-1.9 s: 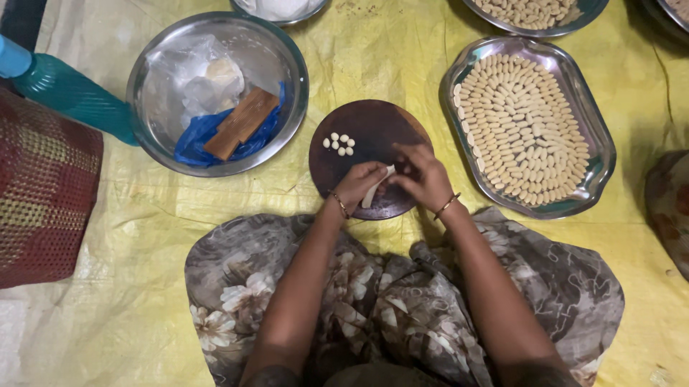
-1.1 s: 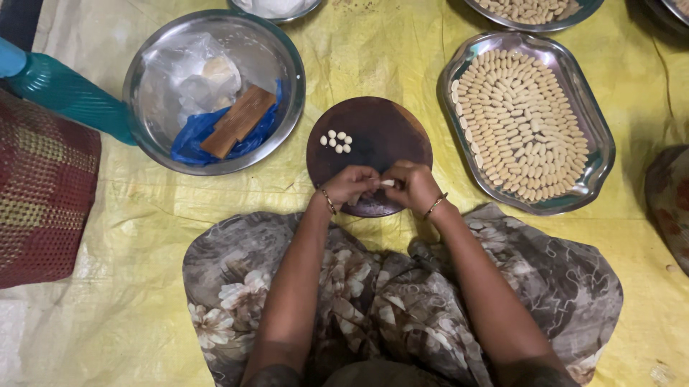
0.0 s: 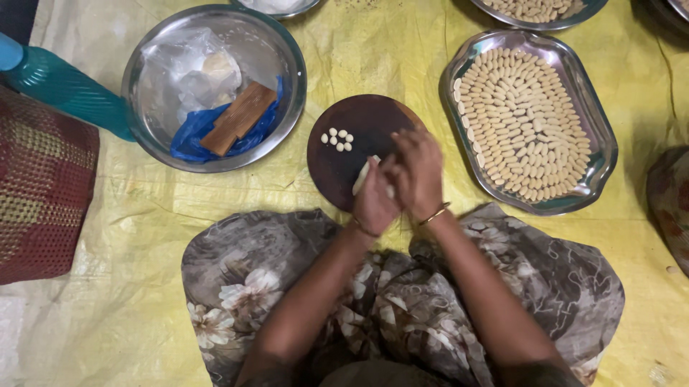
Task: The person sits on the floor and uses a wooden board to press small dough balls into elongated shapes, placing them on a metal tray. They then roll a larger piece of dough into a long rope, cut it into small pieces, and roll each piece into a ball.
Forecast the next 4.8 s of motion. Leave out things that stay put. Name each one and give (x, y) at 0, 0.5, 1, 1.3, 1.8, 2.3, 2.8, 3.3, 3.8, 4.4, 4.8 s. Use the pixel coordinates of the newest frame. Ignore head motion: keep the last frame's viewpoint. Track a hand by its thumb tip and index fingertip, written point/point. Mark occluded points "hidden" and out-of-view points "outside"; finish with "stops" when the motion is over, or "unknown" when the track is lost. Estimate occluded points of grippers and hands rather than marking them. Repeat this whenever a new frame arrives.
small dough ball: hidden hidden hidden hidden hidden hidden hidden hidden hidden (394, 183) (419, 167)
left hand: (372, 163)/(404, 151) (380, 174)/(424, 164) (374, 177)/(415, 163) (351, 175)/(388, 157) (365, 179)/(382, 170) (338, 155)/(339, 159) (338, 160)/(329, 145) (377, 172)/(375, 159) (374, 179)/(379, 181) (379, 186)/(381, 184) (381, 172)/(382, 166)
right hand: (396, 167)/(391, 147) (378, 185)/(375, 151) (355, 216)/(356, 169) (355, 211)/(356, 163) (369, 172)/(366, 148) (371, 175)/(369, 157) (377, 174)/(371, 158) (378, 182)/(376, 170) (378, 183)/(374, 174) (393, 189)/(392, 183) (418, 173)/(414, 165)

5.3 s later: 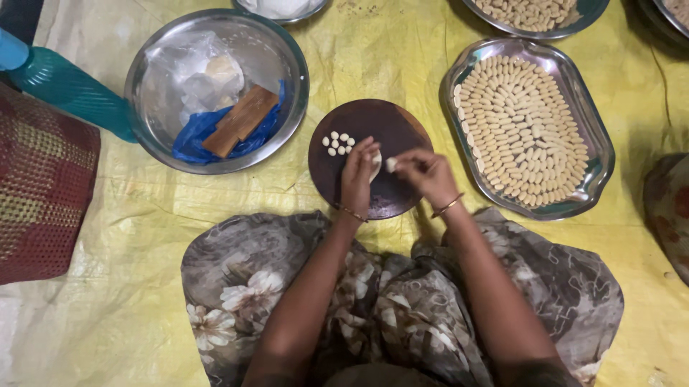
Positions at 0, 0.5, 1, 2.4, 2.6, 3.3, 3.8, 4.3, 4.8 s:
small dough ball: (391, 164) hidden hidden (389, 195) (363, 170) (336, 140) stops
left hand: (367, 157)/(371, 141) (364, 164)/(402, 146) (373, 174)/(414, 158) (390, 189)/(396, 180) (366, 173)/(367, 166) (343, 144)/(339, 136) (379, 169)/(373, 164) (380, 176)/(383, 181) (378, 178)/(380, 180)
right hand: (394, 168)/(392, 163) (379, 157)/(392, 133) (367, 198)/(358, 155) (396, 164)/(410, 139) (389, 171)/(403, 147) (380, 176)/(385, 161) (396, 168)/(398, 155) (382, 184)/(378, 168) (384, 183)/(382, 174)

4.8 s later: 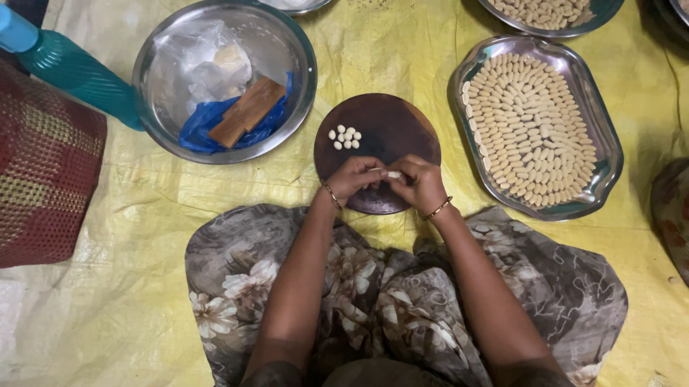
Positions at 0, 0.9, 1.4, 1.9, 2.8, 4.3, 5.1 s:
small dough piece: hidden (414, 166) (426, 155) (419, 154) (424, 154) hidden hidden
left hand: (385, 175)/(386, 177) (397, 178)/(395, 181) (391, 171)/(388, 162) (400, 155)/(397, 149) (352, 129)/(352, 132) (393, 175)/(437, 171) (373, 172)/(397, 166)
right hand: (391, 179)/(390, 170) (409, 168)/(413, 162) (423, 156)/(433, 145) (416, 159)/(432, 147) (422, 154)/(435, 143) (361, 210)/(365, 163) (371, 183)/(376, 149)

